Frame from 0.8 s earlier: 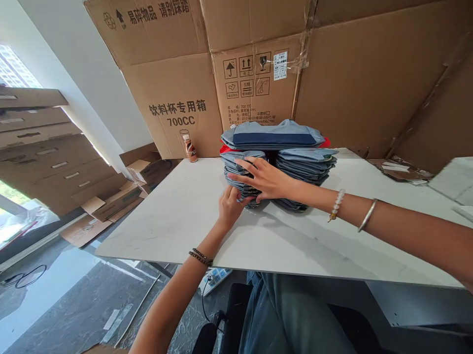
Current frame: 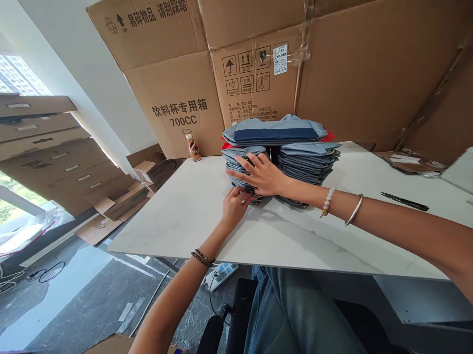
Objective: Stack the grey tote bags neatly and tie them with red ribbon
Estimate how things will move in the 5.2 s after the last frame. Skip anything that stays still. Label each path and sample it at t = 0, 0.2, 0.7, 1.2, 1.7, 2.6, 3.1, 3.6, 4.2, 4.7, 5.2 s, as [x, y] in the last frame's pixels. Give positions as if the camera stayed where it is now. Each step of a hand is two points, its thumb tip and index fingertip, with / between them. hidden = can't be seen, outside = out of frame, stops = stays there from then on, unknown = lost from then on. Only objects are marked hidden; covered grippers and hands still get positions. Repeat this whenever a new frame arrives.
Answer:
left hand: [254, 196]/[252, 196] [253, 195]/[251, 196] [252, 193]/[251, 195] [251, 204]/[251, 201] [248, 199]/[248, 195] [247, 195]/[250, 193] [246, 193]/[239, 189] [225, 176]/[230, 173] [226, 176]/[230, 173] [224, 173]/[229, 169] [217, 175]/[228, 171]
right hand: [252, 186]/[226, 172] [251, 184]/[227, 170] [251, 193]/[230, 171] [256, 194]/[231, 166] [252, 189]/[229, 165] [248, 186]/[224, 162] [252, 184]/[255, 155] [268, 197]/[269, 180] [268, 197]/[266, 180] unknown

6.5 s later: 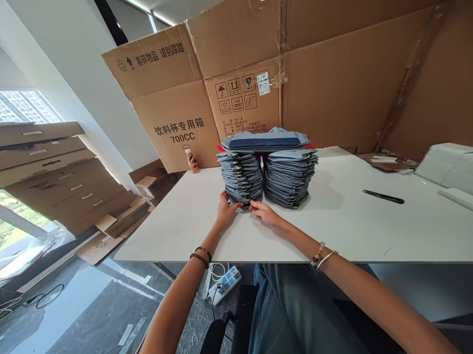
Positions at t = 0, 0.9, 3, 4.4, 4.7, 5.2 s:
left hand: [242, 204]/[230, 190] [244, 206]/[229, 190] [245, 188]/[246, 186] [227, 156]/[226, 159] [229, 162]/[227, 157] [230, 161]/[228, 158]

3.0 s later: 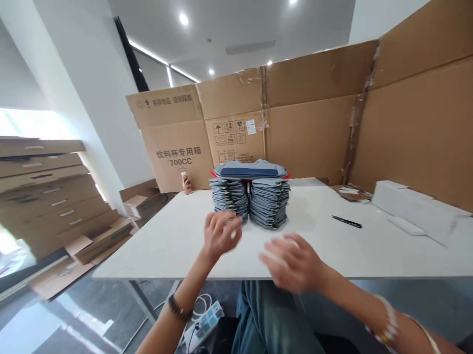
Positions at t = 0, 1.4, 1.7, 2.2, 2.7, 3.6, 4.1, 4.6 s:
left hand: [230, 209]/[231, 207] [217, 181]/[217, 183] [219, 186]/[217, 182] [220, 185]/[219, 182] [221, 187]/[222, 180] [224, 191]/[222, 178] stops

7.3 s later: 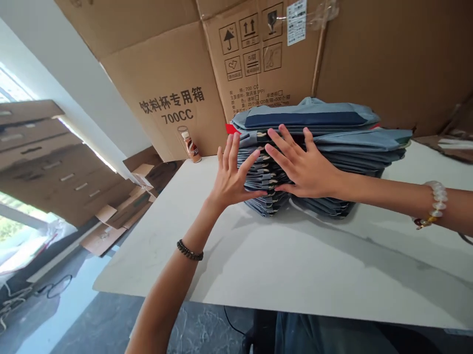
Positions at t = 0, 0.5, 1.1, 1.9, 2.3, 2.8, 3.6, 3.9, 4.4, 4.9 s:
tall stack of grey tote bags with red ribbon: [262, 174] [263, 159] [263, 157] stops
left hand: [269, 194]/[261, 145] [264, 191]/[261, 151] [270, 188]/[269, 151] [263, 195]/[268, 156] [262, 199]/[266, 157] [262, 202]/[264, 163] [259, 201]/[260, 169] [259, 210]/[261, 174] [255, 205]/[253, 170] unknown
right hand: [272, 187]/[263, 147] [273, 181]/[269, 142] [270, 180]/[284, 133] [266, 188]/[255, 161] [270, 199]/[262, 170] [263, 199]/[267, 171] [272, 204]/[276, 179] [267, 200]/[261, 184] [267, 205]/[260, 185] [267, 202]/[255, 189]

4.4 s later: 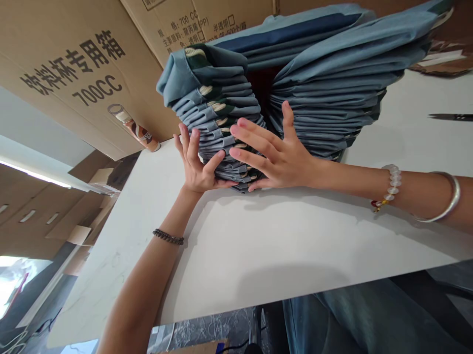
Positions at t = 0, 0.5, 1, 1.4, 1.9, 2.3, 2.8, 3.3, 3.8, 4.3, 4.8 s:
small bunch of folded grey tote bags with navy panel: [285, 31] [285, 31] [285, 31] [285, 31] [285, 31] [285, 31] [285, 31] [232, 17] [251, 46] hidden [127, 120]
tall stack of grey tote bags with red ribbon: [220, 116] [219, 117] [218, 112] [219, 120] [222, 124] [221, 122] [221, 133] [222, 143] stops
right hand: [243, 185]/[221, 161] [241, 182]/[219, 170] [243, 179]/[222, 162] [242, 180]/[228, 163] [241, 185]/[221, 169] [244, 188]/[221, 191] [237, 184]/[222, 185] outside [253, 14]/[223, 24] unknown

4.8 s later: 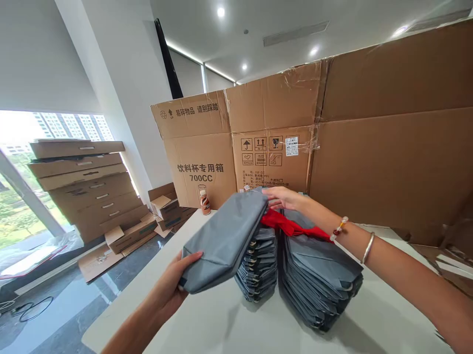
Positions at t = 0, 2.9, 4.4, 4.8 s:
small bunch of folded grey tote bags with navy panel: [224, 241] hidden hidden [265, 341]
tall stack of grey tote bags with red ribbon: [259, 262] [257, 243] hidden hidden
left hand: [205, 250]/[200, 244] [262, 226]/[258, 217] unknown

